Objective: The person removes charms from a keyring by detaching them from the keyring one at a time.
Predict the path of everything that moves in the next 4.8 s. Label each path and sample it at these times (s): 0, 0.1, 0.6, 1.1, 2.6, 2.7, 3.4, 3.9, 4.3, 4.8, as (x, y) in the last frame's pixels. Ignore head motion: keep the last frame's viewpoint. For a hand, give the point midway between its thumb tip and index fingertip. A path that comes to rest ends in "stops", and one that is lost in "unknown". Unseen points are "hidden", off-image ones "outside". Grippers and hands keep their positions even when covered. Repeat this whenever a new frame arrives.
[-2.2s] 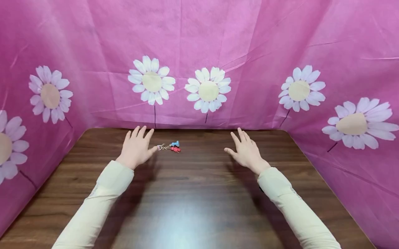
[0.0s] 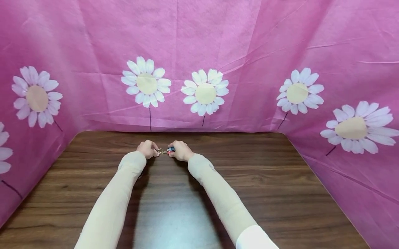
red charm: (170, 153) (170, 153) (171, 154) (172, 152) (193, 167) (194, 165) (201, 162) (203, 160) hidden hidden
blue charm: (171, 149) (172, 149) (174, 151) (177, 149) (197, 166) (197, 165) (181, 171) (186, 173) (189, 174) (192, 175)
metal keyring: (157, 152) (157, 153) (155, 155) (162, 154) (190, 156) (190, 155) (189, 158) (191, 160) (194, 162) (197, 162)
left hand: (160, 154) (160, 154) (160, 156) (163, 155) (193, 154) (194, 154) (192, 157) (194, 159) (197, 162) (199, 163)
right hand: (171, 152) (171, 153) (172, 155) (176, 151) (191, 169) (192, 168) (196, 163) (199, 162) (202, 165) (203, 162)

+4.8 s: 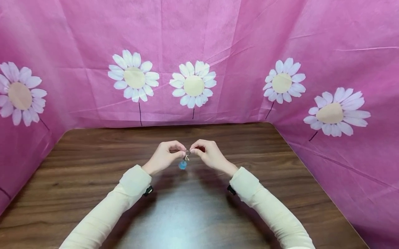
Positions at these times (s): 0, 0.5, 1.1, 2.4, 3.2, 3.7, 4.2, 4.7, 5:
blue charm: (183, 165) (185, 167) (190, 169) (186, 170) (185, 164) (187, 162) (183, 163) (184, 165) (182, 167)

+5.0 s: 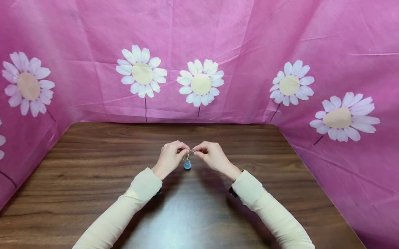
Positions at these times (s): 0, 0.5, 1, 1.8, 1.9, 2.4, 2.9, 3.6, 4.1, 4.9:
blue charm: (188, 165) (187, 163) (186, 159) (189, 159) (188, 159) (188, 163) (185, 165) (190, 161) (190, 159) (196, 162)
right hand: (196, 153) (195, 151) (197, 149) (198, 149) (198, 148) (197, 151) (194, 152) (198, 151) (198, 150) (203, 148)

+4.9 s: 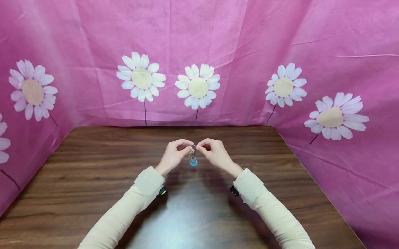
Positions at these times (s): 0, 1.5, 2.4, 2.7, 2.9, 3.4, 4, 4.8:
red charm: hidden (201, 143) (205, 144) (205, 143) (204, 145) (207, 133) (210, 142) (210, 144)
blue charm: (194, 162) (189, 157) (189, 156) (188, 158) (187, 161) stops
metal keyring: (193, 148) (188, 144) (188, 142) (189, 144) (187, 147) stops
left hand: (196, 146) (192, 143) (190, 141) (190, 143) (189, 147) (188, 150) stops
right hand: (200, 148) (202, 147) (205, 149) (207, 148) (208, 148) (211, 136) (212, 146) (217, 140)

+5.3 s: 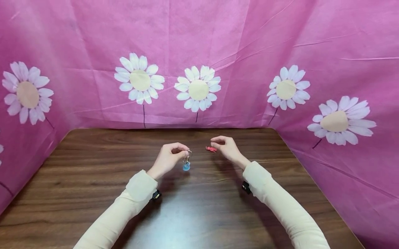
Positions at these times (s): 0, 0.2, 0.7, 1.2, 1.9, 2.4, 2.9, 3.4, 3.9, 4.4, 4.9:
blue charm: (186, 167) (189, 167) (184, 169) (189, 167) (195, 164) (198, 159) (200, 154) (204, 151) (205, 149) (203, 150) (200, 171)
left hand: (192, 153) (193, 152) (190, 149) (185, 147) (186, 152) (188, 156) (189, 155) (195, 158) (196, 156) (191, 155) (191, 153)
right hand: (215, 143) (207, 153) (188, 167) (191, 166) (196, 165) (195, 161) (195, 159) (197, 154) (198, 151) (196, 152) (189, 161)

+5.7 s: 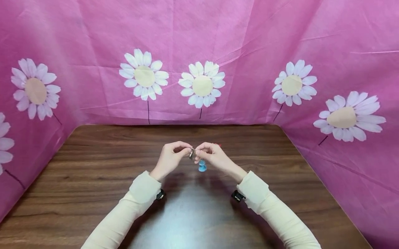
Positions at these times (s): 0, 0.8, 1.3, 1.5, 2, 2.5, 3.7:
metal keyring: (192, 152) (193, 154) (195, 156) (197, 157) (200, 157) stops
left hand: (194, 149) (196, 152) (198, 155) (199, 156) (203, 158) stops

